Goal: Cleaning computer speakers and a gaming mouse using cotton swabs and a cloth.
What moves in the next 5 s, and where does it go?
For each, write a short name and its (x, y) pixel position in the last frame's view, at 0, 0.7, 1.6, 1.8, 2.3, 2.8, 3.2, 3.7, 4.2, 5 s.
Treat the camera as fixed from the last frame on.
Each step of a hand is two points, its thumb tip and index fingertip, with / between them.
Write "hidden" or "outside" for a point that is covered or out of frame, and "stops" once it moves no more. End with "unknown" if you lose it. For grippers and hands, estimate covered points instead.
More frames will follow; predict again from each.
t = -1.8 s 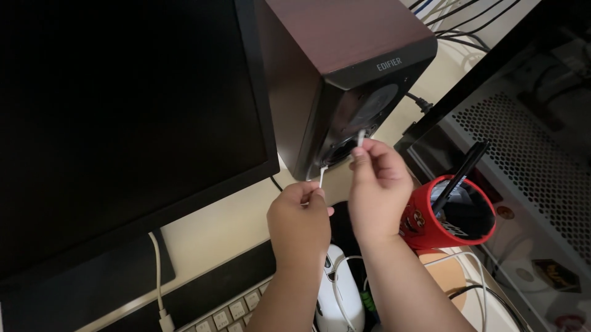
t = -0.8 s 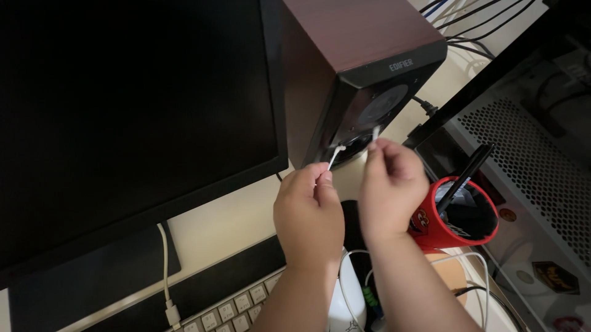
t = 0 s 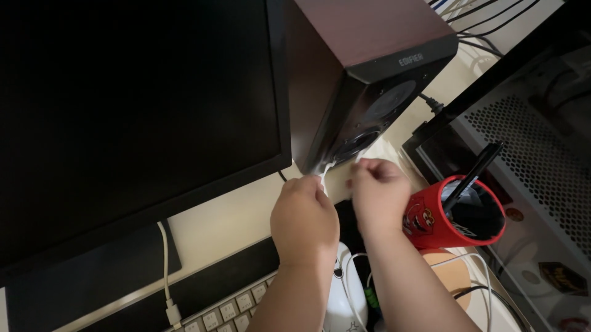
white cotton swab: (358, 159) (337, 161) (345, 159) (371, 142) (364, 158) (336, 160) (375, 139) (376, 135) (371, 151) (377, 135)
left hand: (316, 187)/(319, 182) (310, 177)/(311, 174) (310, 181)/(313, 171) (311, 179)/(313, 168) (314, 185)/(317, 175) (317, 181)/(315, 179) (318, 184)/(316, 180) stops
right hand: (358, 161)/(358, 164) (342, 169)/(341, 166) (350, 165)/(354, 161) (371, 148)/(371, 147) (368, 157)/(365, 156) (342, 164)/(339, 167) (380, 146)/(380, 146) (379, 139)/(377, 141) (374, 150)/(372, 153) (380, 148)/(375, 147)

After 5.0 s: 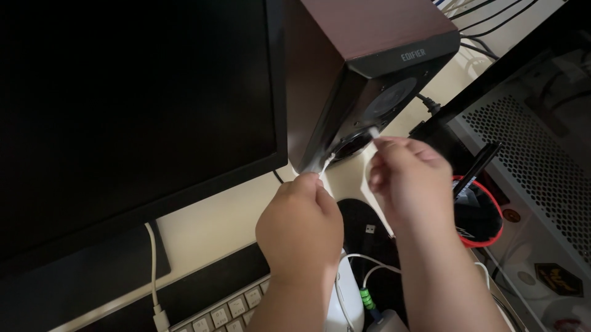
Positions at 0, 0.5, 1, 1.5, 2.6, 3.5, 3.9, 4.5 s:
white cotton swab: (376, 136) (358, 158) (344, 160) (352, 153) hidden hidden hidden hidden
right hand: (379, 149)/(374, 147) (362, 160)/(360, 163) (362, 169)/(361, 165) (353, 161)/(353, 158) unknown

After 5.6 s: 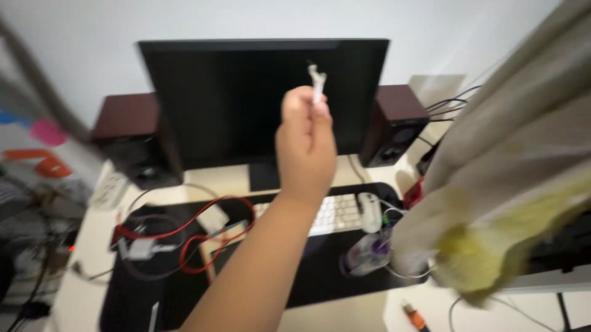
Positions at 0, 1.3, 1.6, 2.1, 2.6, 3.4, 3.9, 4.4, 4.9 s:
white cotton swab with frayed tip: (316, 88) (368, 163) (369, 163) (370, 163) (376, 164) (384, 155) (395, 148) (390, 148) (380, 152)
white cotton swab: (320, 89) (369, 163) hidden hidden hidden hidden hidden hidden hidden
yellow and white cloth: (494, 194) (421, 185) (418, 175) (422, 192) (423, 186) (419, 176) (418, 169) (416, 171) (412, 165)
left hand: (321, 104)/(322, 103) (369, 166)/(370, 167) (377, 168)/(374, 167) (371, 167)/(369, 168) (376, 167)/(373, 168) (382, 158)/(381, 158) (389, 156)/(391, 151) (388, 155)/(388, 150) (377, 160)/(377, 156)
right hand: outside (390, 167)/(401, 160) (382, 167)/(397, 155) (384, 173)/(386, 167) (389, 168)/(396, 156) (396, 161)/(396, 152) (404, 155)/(411, 149) (397, 156)/(399, 156) (400, 150)/(404, 149)

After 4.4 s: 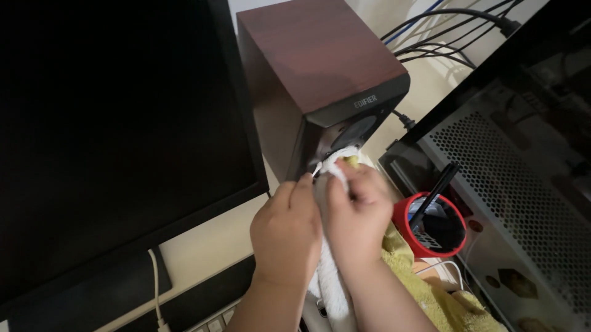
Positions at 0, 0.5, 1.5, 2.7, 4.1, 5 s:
white cotton swab with frayed tip: (315, 172) (298, 186) (310, 177) (298, 187) hidden hidden
yellow and white cloth: (386, 267) (377, 259) (377, 267) (373, 264) (344, 264) (334, 247)
left hand: (313, 192)/(312, 176) (291, 208)/(289, 195) (301, 201)/(300, 186) (289, 205)/(288, 193) (262, 215)/(260, 211) (274, 220)/(273, 216)
right hand: (337, 177)/(340, 175) (341, 167)/(349, 161) (326, 185)/(326, 171) (315, 189)/(321, 185) (294, 194)/(292, 183) (335, 163)/(346, 153)

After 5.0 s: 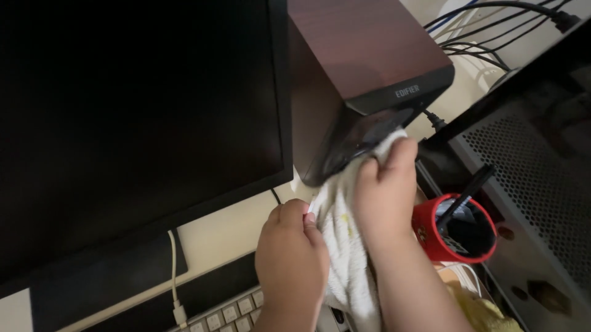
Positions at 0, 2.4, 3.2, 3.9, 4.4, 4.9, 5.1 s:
yellow and white cloth: (365, 249) hidden outside outside stops
white gaming mouse: hidden outside (351, 289) outside outside outside outside
right hand: (370, 163)/(383, 154) outside (331, 331)/(362, 275) outside/(382, 327) outside outside/(388, 319) outside

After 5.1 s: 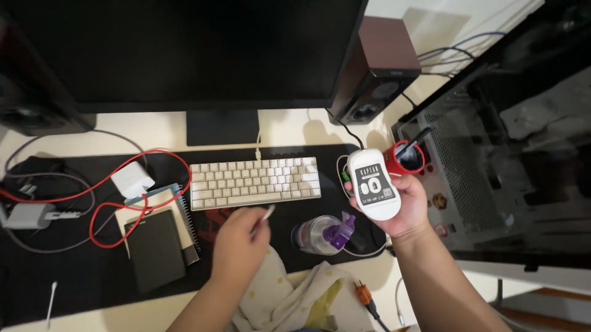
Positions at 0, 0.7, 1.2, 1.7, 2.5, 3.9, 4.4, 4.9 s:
white cotton swab with frayed tip: (267, 214) (242, 278) (235, 278) (269, 205) hidden hidden (403, 138) (407, 137)
white cotton swab: (269, 214) (244, 276) (237, 277) (271, 203) hidden hidden hidden hidden
white gaming mouse: (374, 184) (386, 213) (407, 242) (354, 166) (325, 167) (373, 161) (368, 152) (368, 153)
left hand: (264, 222)/(264, 213) (249, 294)/(243, 285) (247, 294)/(242, 275) (275, 217)/(249, 188) (309, 142)/(338, 142) (366, 135)/(375, 138) (383, 143)/(377, 132) (385, 143)/(375, 133)
right hand: (396, 178)/(359, 161) (391, 202)/(378, 197) (420, 235)/(394, 237) (371, 163)/(348, 160) (351, 149)/(335, 148) (388, 149)/(379, 146) (421, 140)/(409, 132) (415, 139)/(407, 127)

